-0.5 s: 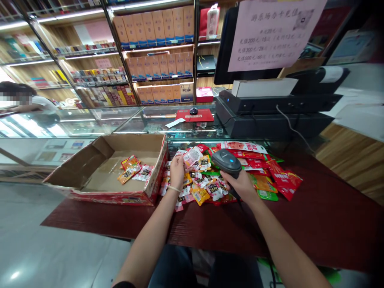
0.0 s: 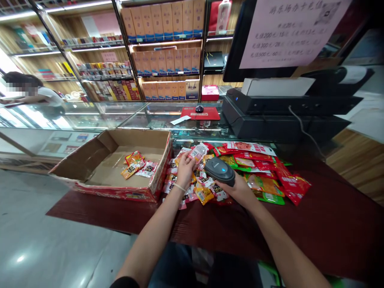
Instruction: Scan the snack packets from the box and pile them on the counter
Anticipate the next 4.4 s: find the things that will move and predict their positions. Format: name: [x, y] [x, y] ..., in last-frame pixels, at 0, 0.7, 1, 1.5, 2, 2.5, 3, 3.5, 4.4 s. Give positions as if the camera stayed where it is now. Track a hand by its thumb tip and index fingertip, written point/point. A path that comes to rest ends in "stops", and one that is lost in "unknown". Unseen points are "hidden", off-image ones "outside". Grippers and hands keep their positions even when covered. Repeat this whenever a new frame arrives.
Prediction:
black handheld barcode scanner: [220, 170] [225, 168] [220, 168] [231, 164] [239, 160] [233, 164] [220, 171] [226, 168] [219, 174]
small pink and white snack packet: [197, 153] [172, 140] [157, 156] [136, 179] stops
long red snack packet: [208, 146] [208, 146] [208, 146] [208, 146] [205, 149] [193, 150] [188, 150] [194, 146] [117, 171]
left hand: [197, 158]/[193, 152] [168, 149]/[167, 137] [131, 161]/[133, 150] [182, 157]/[188, 151] [202, 157]/[202, 151] [191, 153]/[192, 152] [193, 156]/[189, 152] [196, 153]/[191, 147] [127, 164]/[130, 153]
right hand: [216, 181]/[217, 168] [217, 179]/[223, 185] [213, 180]/[218, 185] [222, 173]/[228, 181] [231, 169]/[235, 176] [227, 172]/[230, 177] [217, 182]/[217, 170] [221, 177]/[222, 175] [209, 185]/[211, 175]

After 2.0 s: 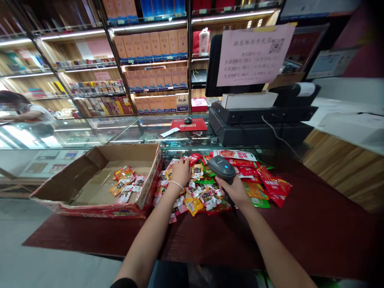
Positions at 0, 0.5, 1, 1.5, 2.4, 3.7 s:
black handheld barcode scanner: [221, 168] [216, 172] [206, 180] [211, 176] [203, 183] [207, 178]
long red snack packet: [193, 159] [182, 161] [177, 161] [182, 156] [106, 188] [106, 188]
left hand: [190, 167]/[190, 161] [178, 164]/[180, 163] [180, 167]/[176, 163] [181, 165]/[177, 159] [113, 181]/[116, 169] [174, 166]/[173, 169]
right hand: [215, 177]/[220, 183] [211, 180]/[215, 185] [204, 190]/[203, 179] [206, 185]/[208, 183] [194, 195]/[197, 184] [205, 188]/[204, 180]

